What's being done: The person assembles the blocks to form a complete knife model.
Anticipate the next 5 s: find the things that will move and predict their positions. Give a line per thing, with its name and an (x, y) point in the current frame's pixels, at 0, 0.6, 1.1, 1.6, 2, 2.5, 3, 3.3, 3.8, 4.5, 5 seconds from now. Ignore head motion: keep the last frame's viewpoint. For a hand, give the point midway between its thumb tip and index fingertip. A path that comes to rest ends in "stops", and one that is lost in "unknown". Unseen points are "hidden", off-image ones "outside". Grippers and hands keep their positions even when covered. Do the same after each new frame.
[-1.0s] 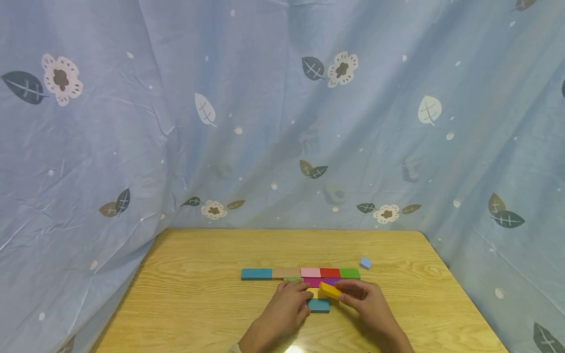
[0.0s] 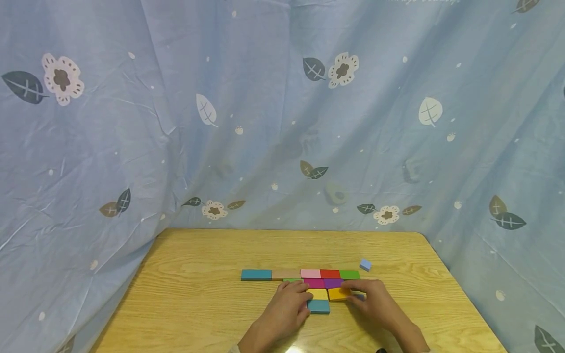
small light blue square block: (365, 265) (365, 265) (365, 265) (365, 265) (365, 265) (365, 265) (365, 265) (366, 264) (366, 264) (360, 269) (352, 280)
right hand: (345, 296) (342, 297) (342, 298) (342, 298) (343, 297) (365, 260) (373, 255) (372, 260) (372, 263) (364, 269) (356, 278)

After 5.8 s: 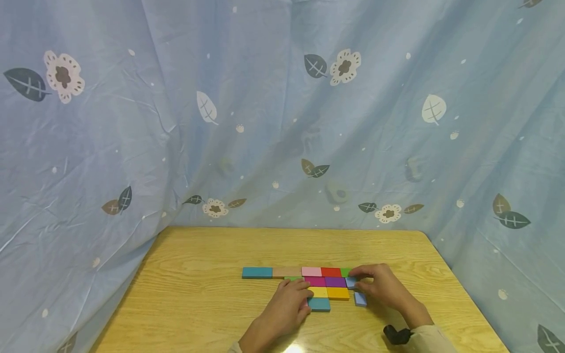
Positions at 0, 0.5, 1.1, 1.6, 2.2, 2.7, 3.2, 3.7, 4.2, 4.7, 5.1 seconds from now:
small light blue square block: (360, 299) (360, 299) (360, 299) (360, 299) (360, 299) (360, 298) (360, 297) (349, 294) (337, 301) stops
right hand: (354, 282) (353, 284) (353, 280) (363, 280) (367, 290) (363, 295) (364, 296) (353, 294) (339, 300) (336, 305) (336, 304)

